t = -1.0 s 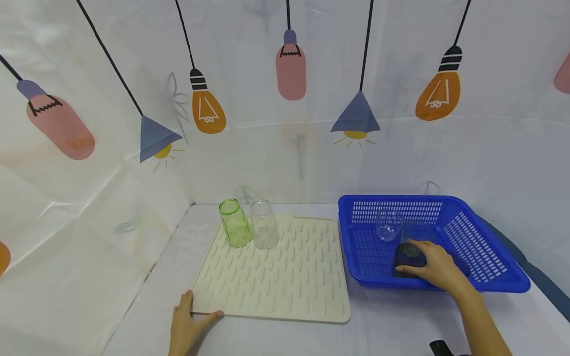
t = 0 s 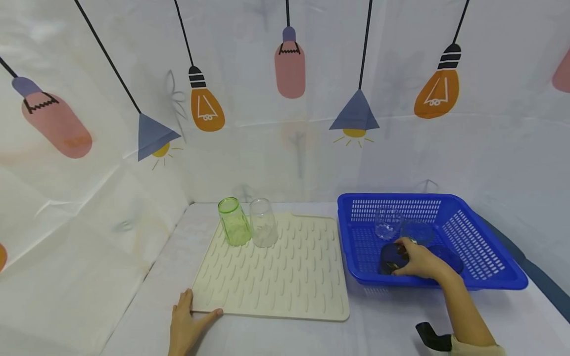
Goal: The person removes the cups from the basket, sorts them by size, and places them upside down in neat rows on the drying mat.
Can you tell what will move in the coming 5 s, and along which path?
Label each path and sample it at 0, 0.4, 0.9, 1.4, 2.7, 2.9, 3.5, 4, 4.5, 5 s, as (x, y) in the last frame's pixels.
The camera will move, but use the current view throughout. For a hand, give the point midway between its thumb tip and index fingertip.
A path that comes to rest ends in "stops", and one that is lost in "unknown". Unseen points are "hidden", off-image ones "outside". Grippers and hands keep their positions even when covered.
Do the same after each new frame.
short amber glass: (394, 259) (392, 255) (394, 243) (395, 242) (352, 253) (348, 254) (333, 258) (323, 262) (316, 263) (317, 265)
left hand: (201, 307) (201, 307) (200, 306) (203, 300) (276, 271) (282, 269) (299, 262) (312, 260) (321, 261) (319, 262)
right hand: (397, 264) (394, 258) (397, 241) (400, 238) (354, 251) (349, 252) (335, 257) (324, 262) (317, 267) (317, 266)

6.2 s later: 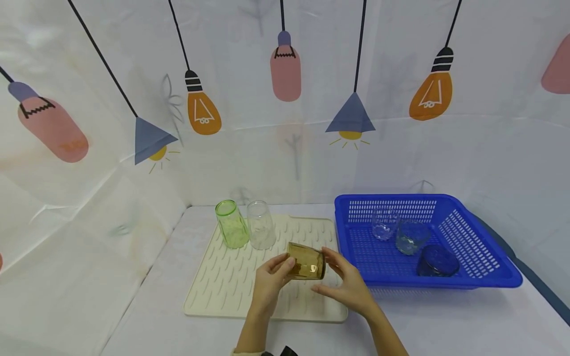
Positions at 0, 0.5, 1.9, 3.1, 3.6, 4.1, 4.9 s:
short amber glass: (305, 262) (306, 262) (314, 258) (302, 236) (297, 229) (293, 229) (285, 234)
left hand: (291, 259) (296, 260) (235, 291) (198, 312) unknown
right hand: (318, 270) (316, 267) (324, 258) (310, 235) (301, 226) (296, 225) (284, 231)

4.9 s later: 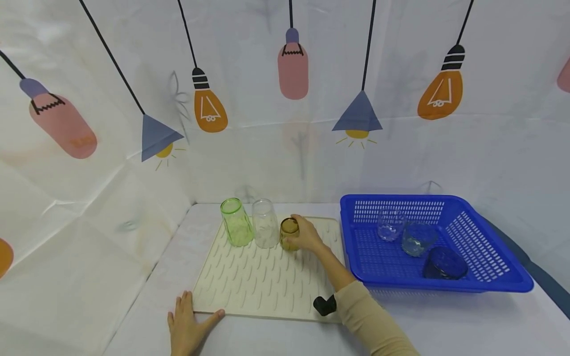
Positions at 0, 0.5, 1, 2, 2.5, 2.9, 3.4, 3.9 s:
right hand: (288, 230) (292, 230) (303, 235) (403, 250) (431, 251) (444, 253) (443, 261) (440, 263)

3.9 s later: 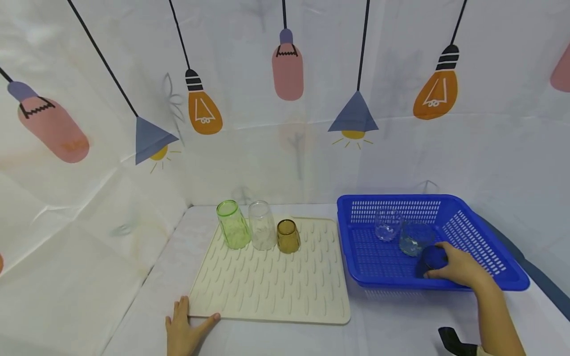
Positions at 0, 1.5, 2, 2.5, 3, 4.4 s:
short smoky gray glass: (432, 262) (409, 251) (389, 254) (366, 257) (348, 260) (310, 270)
left hand: (198, 313) (220, 286) (246, 276) (272, 270) (291, 267) (313, 268)
right hand: (437, 263) (417, 247) (393, 252) (368, 253) (348, 257) (310, 272)

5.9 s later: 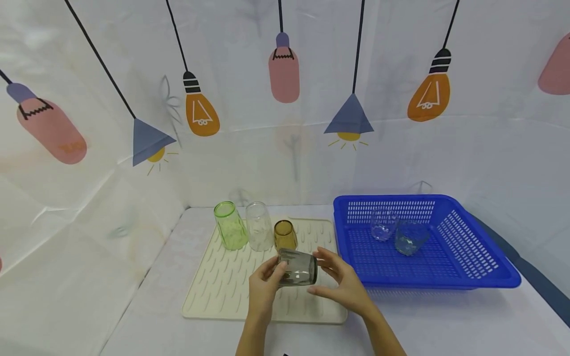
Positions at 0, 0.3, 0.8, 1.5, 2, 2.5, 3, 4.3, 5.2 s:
short smoky gray glass: (297, 268) (298, 269) (300, 268) (291, 259) (260, 257) (223, 264) (213, 269) (220, 274) (221, 275)
left hand: (282, 262) (288, 265) (279, 270) (190, 317) stops
right hand: (315, 271) (311, 269) (305, 269) (295, 259) (261, 255) (222, 261) (209, 267) (214, 271) (268, 228)

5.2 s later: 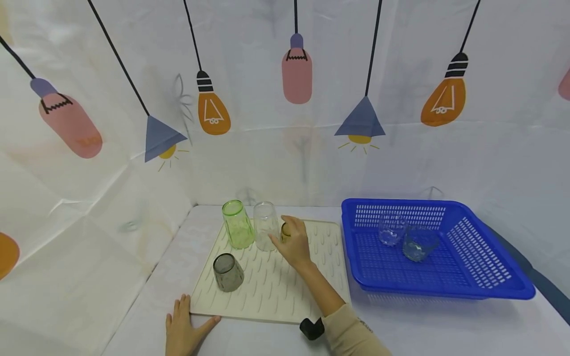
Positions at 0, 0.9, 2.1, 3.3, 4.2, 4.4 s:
short amber glass: (287, 233) (291, 238) (268, 260) (254, 275) stops
right hand: (275, 228) (289, 233) (260, 260) (247, 277) (251, 278) (256, 277)

